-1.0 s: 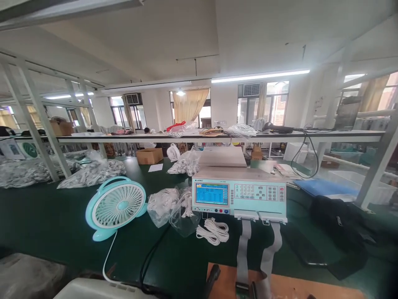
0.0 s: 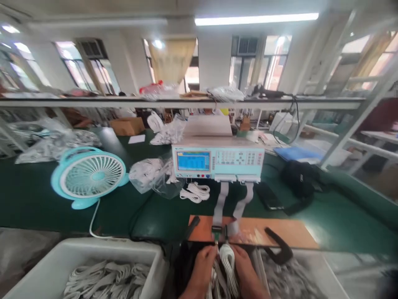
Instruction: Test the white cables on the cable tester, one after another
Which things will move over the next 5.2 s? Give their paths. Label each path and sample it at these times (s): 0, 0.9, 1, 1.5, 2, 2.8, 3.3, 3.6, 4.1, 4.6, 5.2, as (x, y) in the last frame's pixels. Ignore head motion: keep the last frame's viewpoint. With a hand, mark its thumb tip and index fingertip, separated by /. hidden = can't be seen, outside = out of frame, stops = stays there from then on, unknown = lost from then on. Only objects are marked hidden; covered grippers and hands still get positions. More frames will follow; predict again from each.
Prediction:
coiled white cable: hidden (236, 294) (233, 293) (236, 296) (233, 275) (228, 275) (227, 269) (226, 270) (226, 268) (226, 269) (234, 287)
coiled white cable: hidden outside outside outside outside outside (205, 293) (214, 289) (220, 289) outside outside
right hand: (227, 244)/(224, 253) (245, 297)/(239, 293) (243, 295)/(235, 292) (239, 280)/(239, 285) (229, 251)/(232, 260) (227, 249)/(229, 258) (227, 247)/(227, 255) (228, 246)/(226, 254) (228, 246)/(225, 252) (227, 249)/(223, 252) (231, 256)/(236, 270)

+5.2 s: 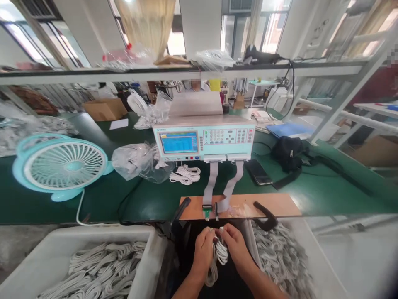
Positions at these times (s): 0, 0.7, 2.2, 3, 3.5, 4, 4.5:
coiled white cable: (212, 272) (224, 267) (217, 240) (215, 237) (216, 237) stops
left hand: (216, 229)/(218, 236) (224, 246)/(225, 242) (213, 228)/(213, 227) (209, 225)/(214, 233) (208, 222)/(209, 232) (208, 220)/(213, 228) (123, 255)/(121, 247)
right hand: (219, 228)/(224, 238) (229, 260)/(228, 265) (217, 223)/(217, 230) (216, 221)/(215, 227) (216, 219)/(213, 222) (216, 220)/(213, 222) (214, 222)/(215, 220)

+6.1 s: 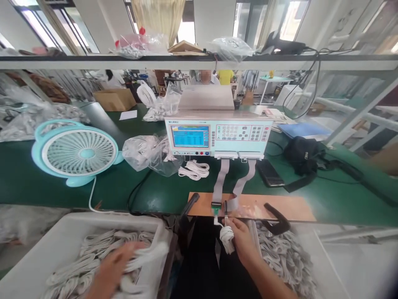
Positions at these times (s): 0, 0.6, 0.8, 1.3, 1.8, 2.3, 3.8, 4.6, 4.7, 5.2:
coiled white cable: (227, 238) (228, 249) (258, 268) hidden hidden hidden hidden hidden hidden hidden
coiled white cable: (148, 255) (217, 262) (235, 263) (245, 270) (229, 270) (230, 257) (227, 233) stops
coiled white cable: (129, 285) (219, 275) (225, 292) (234, 297) (221, 297) (236, 289) (231, 259) stops
left hand: (152, 243)/(159, 249) (221, 225)/(218, 240) (228, 245)/(229, 251) (236, 270)/(231, 249) (232, 246)/(229, 257) (228, 240)/(227, 242) (219, 220)/(219, 230) (219, 218)/(219, 230) stops
right hand: (227, 219)/(224, 224) (226, 229)/(230, 237) (251, 244)/(256, 255) (248, 260)/(244, 274) (235, 268)/(236, 265) (235, 239)/(233, 243) (228, 218)/(223, 222) (227, 220)/(223, 225) (226, 220)/(223, 226) (226, 221)/(226, 228)

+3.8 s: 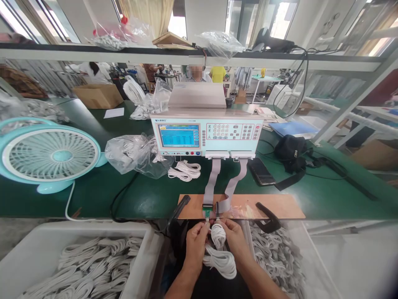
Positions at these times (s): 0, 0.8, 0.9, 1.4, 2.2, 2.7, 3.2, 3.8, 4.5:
coiled white cable: (222, 263) (221, 262) (221, 262) (221, 262) (231, 263) (213, 273) (218, 245) (218, 240) (219, 243)
left hand: (210, 223)/(210, 233) (210, 221)/(210, 232) (210, 221)/(209, 232) (211, 221)/(211, 231) (227, 253)/(226, 239) (212, 247)/(209, 256) (210, 232)/(209, 240) (209, 227)/(209, 238) (209, 223)/(211, 233)
right hand: (218, 221)/(214, 224) (218, 223)/(214, 227) (217, 223)/(214, 228) (217, 223)/(217, 230) (233, 268)/(229, 271) (221, 270)/(217, 264) (219, 225)/(219, 232) (218, 222)/(218, 229) (219, 220)/(215, 223)

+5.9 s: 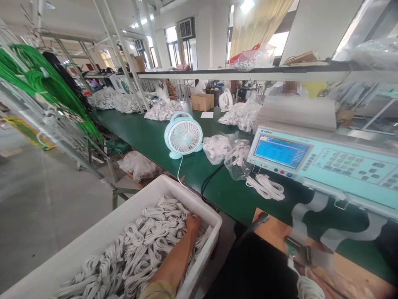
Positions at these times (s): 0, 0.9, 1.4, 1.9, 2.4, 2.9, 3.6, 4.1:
left hand: (200, 211)/(198, 209) (295, 275)/(289, 279) (304, 289)/(299, 297) outside outside outside outside outside

